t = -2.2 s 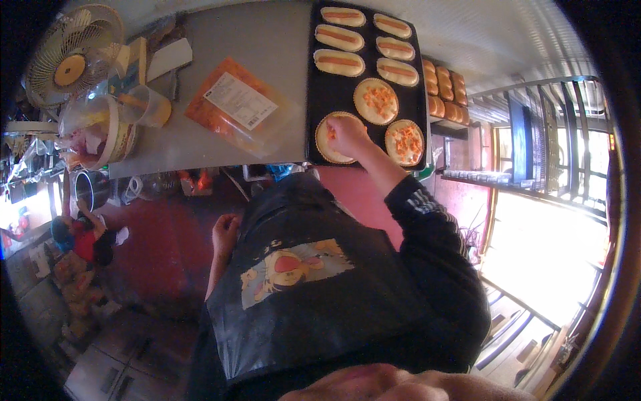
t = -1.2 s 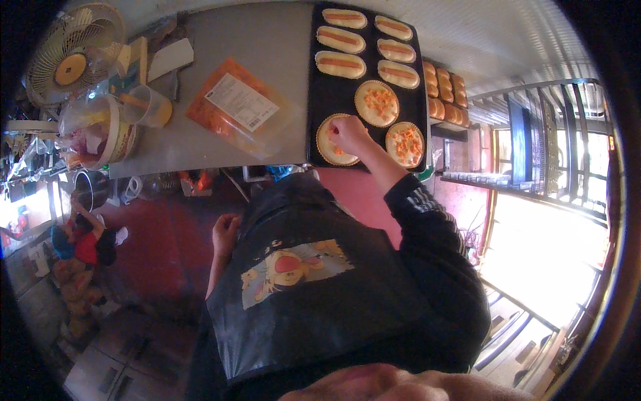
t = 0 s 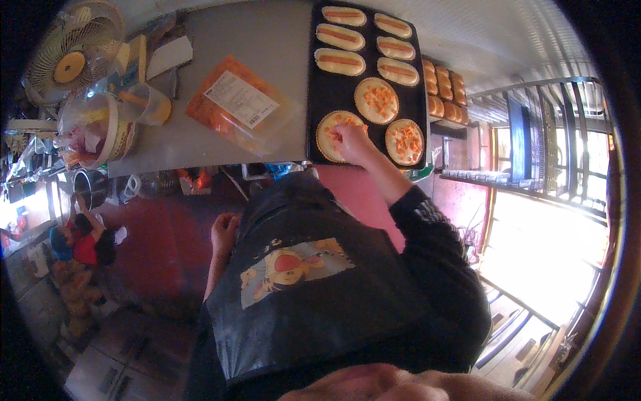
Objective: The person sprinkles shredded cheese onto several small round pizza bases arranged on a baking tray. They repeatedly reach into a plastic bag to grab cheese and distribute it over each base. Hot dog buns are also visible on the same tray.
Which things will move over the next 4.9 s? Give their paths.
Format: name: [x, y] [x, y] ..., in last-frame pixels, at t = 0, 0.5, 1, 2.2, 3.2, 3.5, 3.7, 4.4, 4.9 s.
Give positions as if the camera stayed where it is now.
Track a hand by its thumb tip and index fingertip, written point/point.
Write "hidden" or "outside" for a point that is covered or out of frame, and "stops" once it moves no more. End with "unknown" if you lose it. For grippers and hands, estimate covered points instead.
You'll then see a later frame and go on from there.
handful of diced orange topping: [335, 135] [339, 126] [340, 125] [342, 121] [346, 140] [338, 138] [341, 134] [361, 139] [357, 145]
right hand: [335, 138]/[334, 133] [344, 133]/[340, 128] [342, 133]/[341, 124] [341, 125]/[344, 120] [346, 148]/[345, 141] [338, 149]/[337, 142] [339, 144]/[338, 140] [359, 145]/[359, 136] [358, 152]/[356, 141]

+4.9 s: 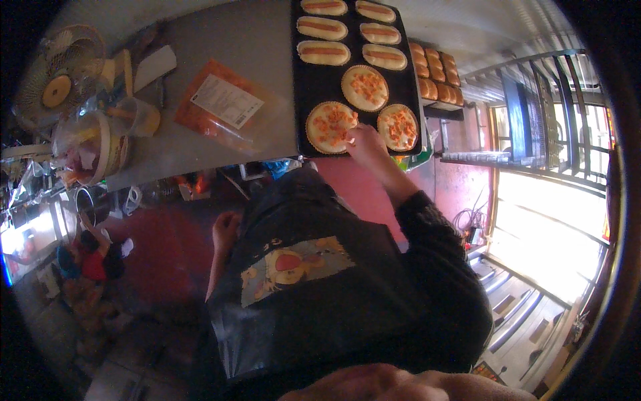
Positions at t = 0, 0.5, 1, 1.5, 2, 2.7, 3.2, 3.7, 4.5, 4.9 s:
handful of diced orange topping: [349, 135] [344, 128] [349, 123] [346, 136] [350, 131] [355, 127] [346, 138] [353, 116] [353, 131] [345, 117]
right hand: [351, 142]/[347, 131] [350, 138]/[343, 127] [350, 130]/[353, 127] [347, 138]/[347, 133] [349, 137]/[346, 128] [357, 132]/[357, 127] [346, 142]/[347, 137] [358, 119]/[357, 114] [353, 133]/[355, 129] [343, 119]/[349, 113]

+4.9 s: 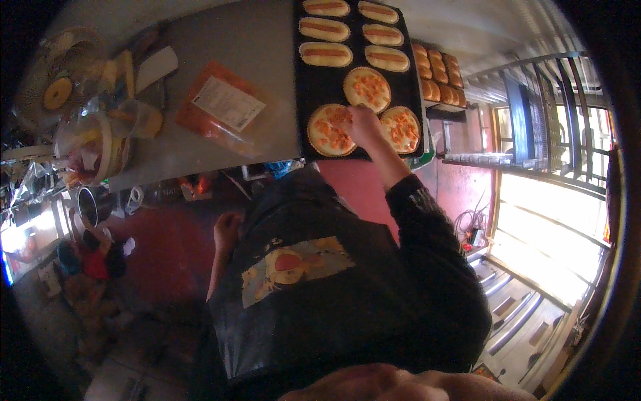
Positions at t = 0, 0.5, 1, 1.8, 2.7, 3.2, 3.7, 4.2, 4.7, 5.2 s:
handful of diced orange topping: [347, 119] [343, 118] [349, 118] [335, 115] [334, 127] stops
left hand: [237, 218]/[237, 217] [236, 219]/[236, 217] [236, 218]/[235, 217] [236, 218]/[236, 217] [233, 222]/[232, 219] [233, 230]/[231, 228] [215, 222]/[217, 220] [204, 224]/[206, 221] [199, 231]/[201, 229] [202, 231]/[203, 229]
right hand: [345, 121]/[351, 115] [345, 119]/[350, 116] [350, 117]/[351, 114] [338, 113]/[337, 108] [260, 139]/[254, 127] [257, 124]/[253, 110] [261, 117]/[266, 105] [274, 109]/[280, 100] [280, 108]/[287, 101] [269, 120]/[273, 112]

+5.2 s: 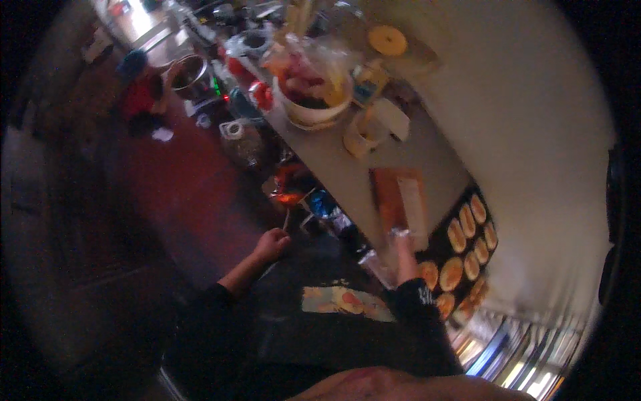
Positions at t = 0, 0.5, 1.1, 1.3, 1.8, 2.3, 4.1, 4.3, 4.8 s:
pinch of diced orange topping: hidden hidden [414, 259] [434, 280] [440, 282] [450, 273] [461, 259] [462, 259] [470, 278]
left hand: [287, 238]/[285, 236] [288, 242]/[287, 241] [309, 250]/[307, 249] [319, 254]/[316, 253] [327, 255]/[323, 252] [324, 259]/[322, 259] [317, 265]/[314, 263] stops
right hand: [393, 231]/[397, 228] [392, 218]/[395, 214] [411, 257]/[411, 256] [430, 277]/[429, 278] [438, 278]/[438, 277] [448, 274]/[449, 273] [457, 263]/[458, 262] [459, 262]/[460, 261] [474, 278]/[474, 275]

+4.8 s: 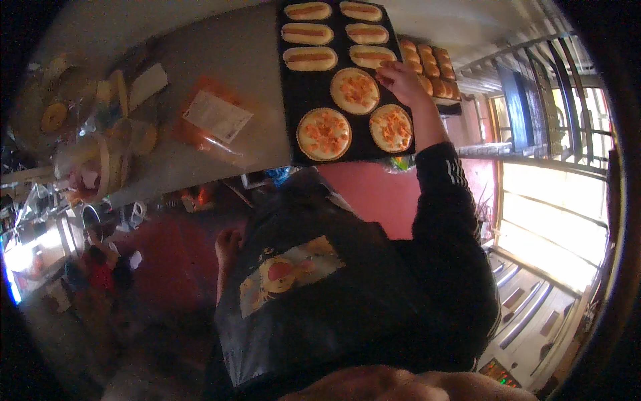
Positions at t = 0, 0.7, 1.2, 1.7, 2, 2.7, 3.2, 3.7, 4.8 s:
pinch of diced orange topping: [381, 72] [383, 102] [364, 72] [358, 69] [358, 70] [358, 72] [357, 68] [361, 69] [359, 78]
left hand: [236, 232]/[236, 231] [231, 218]/[231, 216] [232, 231]/[233, 230] stops
right hand: [384, 68]/[382, 66] [383, 105]/[385, 105] [365, 76]/[365, 73] [360, 71]/[363, 70] [357, 70]/[360, 71] [357, 72]/[360, 71] [357, 69]/[356, 68] [361, 69]/[362, 68] [356, 83]/[359, 74]

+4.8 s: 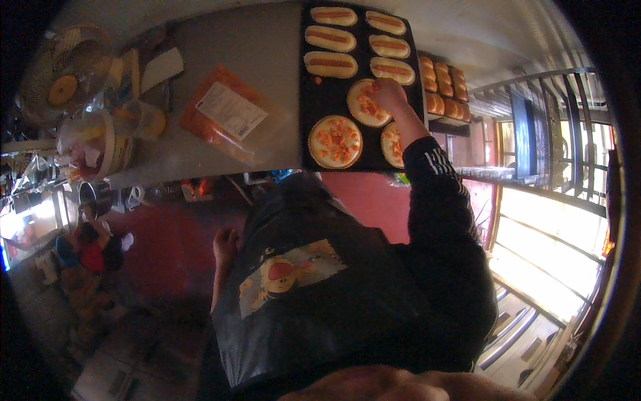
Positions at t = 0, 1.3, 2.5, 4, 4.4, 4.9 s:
small orange topping piece: [317, 80] [317, 80] [317, 80] [324, 84] [364, 129] [361, 133]
left hand: [233, 230]/[233, 230] [234, 230]/[235, 230] [234, 231]/[235, 230] [231, 234]/[233, 235] [232, 224]/[232, 223] [232, 218]/[232, 217]
right hand: [372, 94]/[376, 86] [378, 90]/[381, 83] [373, 92]/[375, 92] [326, 89]/[327, 87] [361, 131]/[363, 131] [358, 136]/[363, 134]

